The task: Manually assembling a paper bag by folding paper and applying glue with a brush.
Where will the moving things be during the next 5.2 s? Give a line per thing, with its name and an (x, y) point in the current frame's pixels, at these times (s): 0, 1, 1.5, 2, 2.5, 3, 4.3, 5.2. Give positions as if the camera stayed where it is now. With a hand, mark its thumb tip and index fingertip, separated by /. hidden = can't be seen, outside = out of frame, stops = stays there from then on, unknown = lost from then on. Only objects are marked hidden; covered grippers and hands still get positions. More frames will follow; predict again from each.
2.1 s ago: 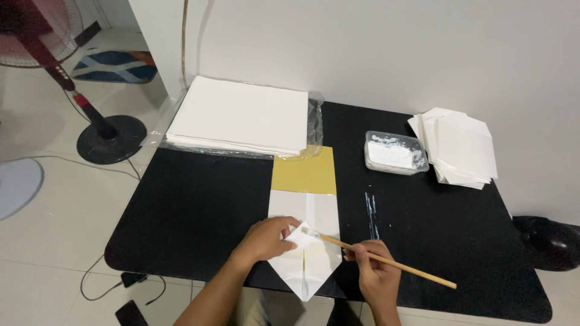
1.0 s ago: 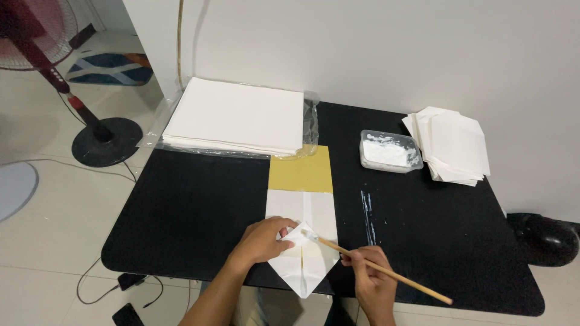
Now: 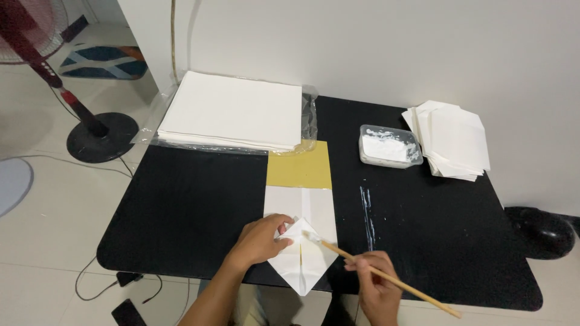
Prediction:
long wooden glue brush: (382, 274) (388, 271) (373, 276) (392, 277) (374, 271) (366, 271) (380, 271) (361, 271)
right hand: (362, 259)/(352, 264) (364, 252)/(355, 263) (351, 259)/(339, 270) (372, 260)/(361, 267) (352, 253)/(342, 263) (344, 251)/(338, 257) (356, 250)/(348, 260) (337, 253)/(331, 261)

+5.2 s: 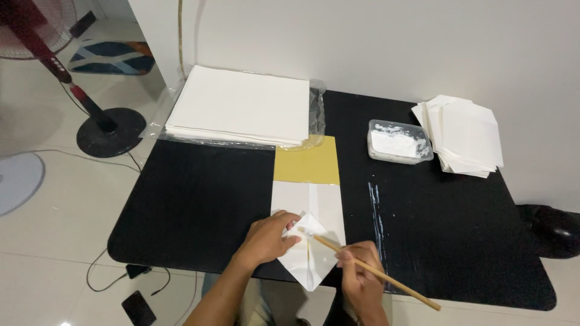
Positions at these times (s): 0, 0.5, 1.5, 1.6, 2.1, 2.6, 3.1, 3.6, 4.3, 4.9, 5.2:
long wooden glue brush: (370, 269) (374, 269) (389, 279) (372, 276) (375, 268) (425, 233) (409, 162) (403, 163) stops
left hand: (298, 238)/(298, 220) (297, 238)/(298, 220) (297, 239)/(298, 220) (298, 238)/(298, 220) (298, 238)/(298, 220) (297, 238)/(297, 220) (297, 236)/(297, 220) (296, 237)/(296, 223) (294, 242)/(297, 234) (307, 298)/(311, 249) (297, 280)/(306, 253)
right hand: (346, 250)/(339, 258) (351, 249)/(347, 254) (366, 258)/(359, 267) (347, 257)/(342, 263) (350, 245)/(345, 251) (411, 214)/(407, 220) (397, 157)/(398, 153) (404, 181)/(426, 165) (319, 250)/(310, 236) (327, 259)/(314, 245) (317, 285)/(307, 253)

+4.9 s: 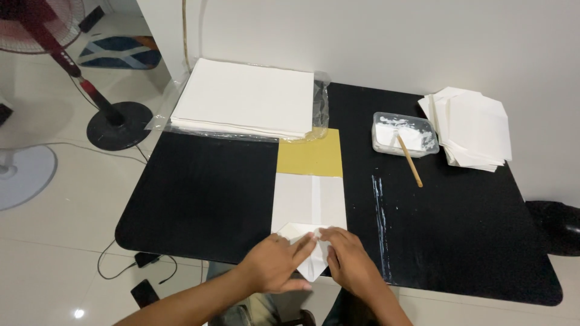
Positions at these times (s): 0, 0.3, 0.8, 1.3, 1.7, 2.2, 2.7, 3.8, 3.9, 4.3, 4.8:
long wooden glue brush: (408, 158) (408, 158) (408, 158) (408, 158) (408, 156) (462, 174) (402, 228) (390, 235) (391, 234) (386, 231) (391, 230)
left hand: (310, 289)/(315, 241) (301, 271)/(310, 245) (307, 251)/(309, 232) (309, 245)/(299, 230) (317, 235)/(298, 227) (299, 260)/(305, 258) (299, 265)/(303, 268) (318, 270)/(322, 247) (316, 270)/(324, 241) (313, 270)/(317, 224) (311, 274)/(312, 223)
right hand: (331, 251)/(318, 237) (321, 276)/(310, 245) (317, 256)/(319, 252) (331, 233)/(341, 228) (398, 170)/(412, 155) (482, 177)/(470, 173) (413, 223)/(411, 225) (387, 230)/(385, 228) (389, 230)/(387, 228) (385, 228)/(384, 224) (389, 227)/(391, 224)

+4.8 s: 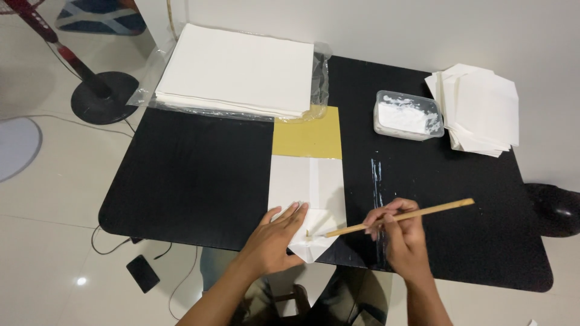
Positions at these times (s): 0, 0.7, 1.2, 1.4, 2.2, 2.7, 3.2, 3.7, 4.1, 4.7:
long wooden glue brush: (390, 219) (382, 225) (383, 221) (375, 220) (393, 219) (392, 215) (390, 215) (463, 192) (481, 133) (456, 126)
left hand: (305, 259)/(307, 207) (307, 260)/(305, 205) (305, 255)/(305, 206) (306, 256)/(306, 206) (308, 255)/(305, 206) (308, 257)/(305, 206) (312, 258)/(304, 206) (316, 252)/(305, 206) stops
right hand: (387, 215)/(389, 212) (376, 218)/(375, 218) (382, 214)/(384, 213) (376, 216)/(377, 215) (395, 209)/(398, 213) (396, 204)/(396, 210) (397, 206)/(396, 208) (469, 184)/(467, 183) (484, 128)/(481, 131) (462, 124)/(464, 122)

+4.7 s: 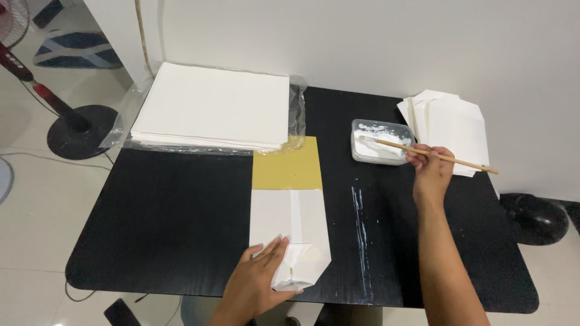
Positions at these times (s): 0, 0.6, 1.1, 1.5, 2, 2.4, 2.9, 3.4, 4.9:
long wooden glue brush: (428, 154) (392, 232) (358, 251) (372, 250) (370, 250) (366, 250) (360, 253) (365, 260) (358, 254)
left hand: (299, 293)/(288, 241) (289, 298)/(283, 240) (292, 301)/(284, 243) stops
right hand: (434, 151)/(435, 149) (406, 217)/(399, 225) (360, 242)/(359, 245) (367, 245)/(367, 244) (366, 245)/(366, 243) (363, 243)/(363, 241) (355, 247)/(354, 248) (360, 256)/(357, 256) (353, 248)/(351, 246)

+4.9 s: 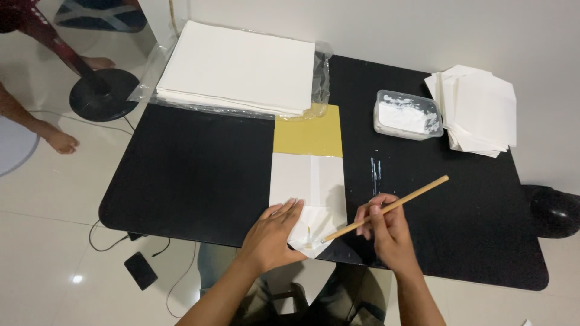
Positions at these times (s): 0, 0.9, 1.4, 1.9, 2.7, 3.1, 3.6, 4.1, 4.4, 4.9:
long wooden glue brush: (378, 213) (371, 208) (372, 207) (386, 211) (399, 222) (399, 227) (407, 229) (412, 230) (407, 231) (401, 222)
right hand: (374, 207)/(371, 206) (367, 201)/(364, 200) (367, 200)/(365, 200) (382, 204)/(378, 203) (397, 215)/(395, 213) (398, 221)/(397, 219) (406, 222)/(403, 221) (410, 222)/(409, 220) (405, 222)/(403, 222) (399, 216)/(398, 213)

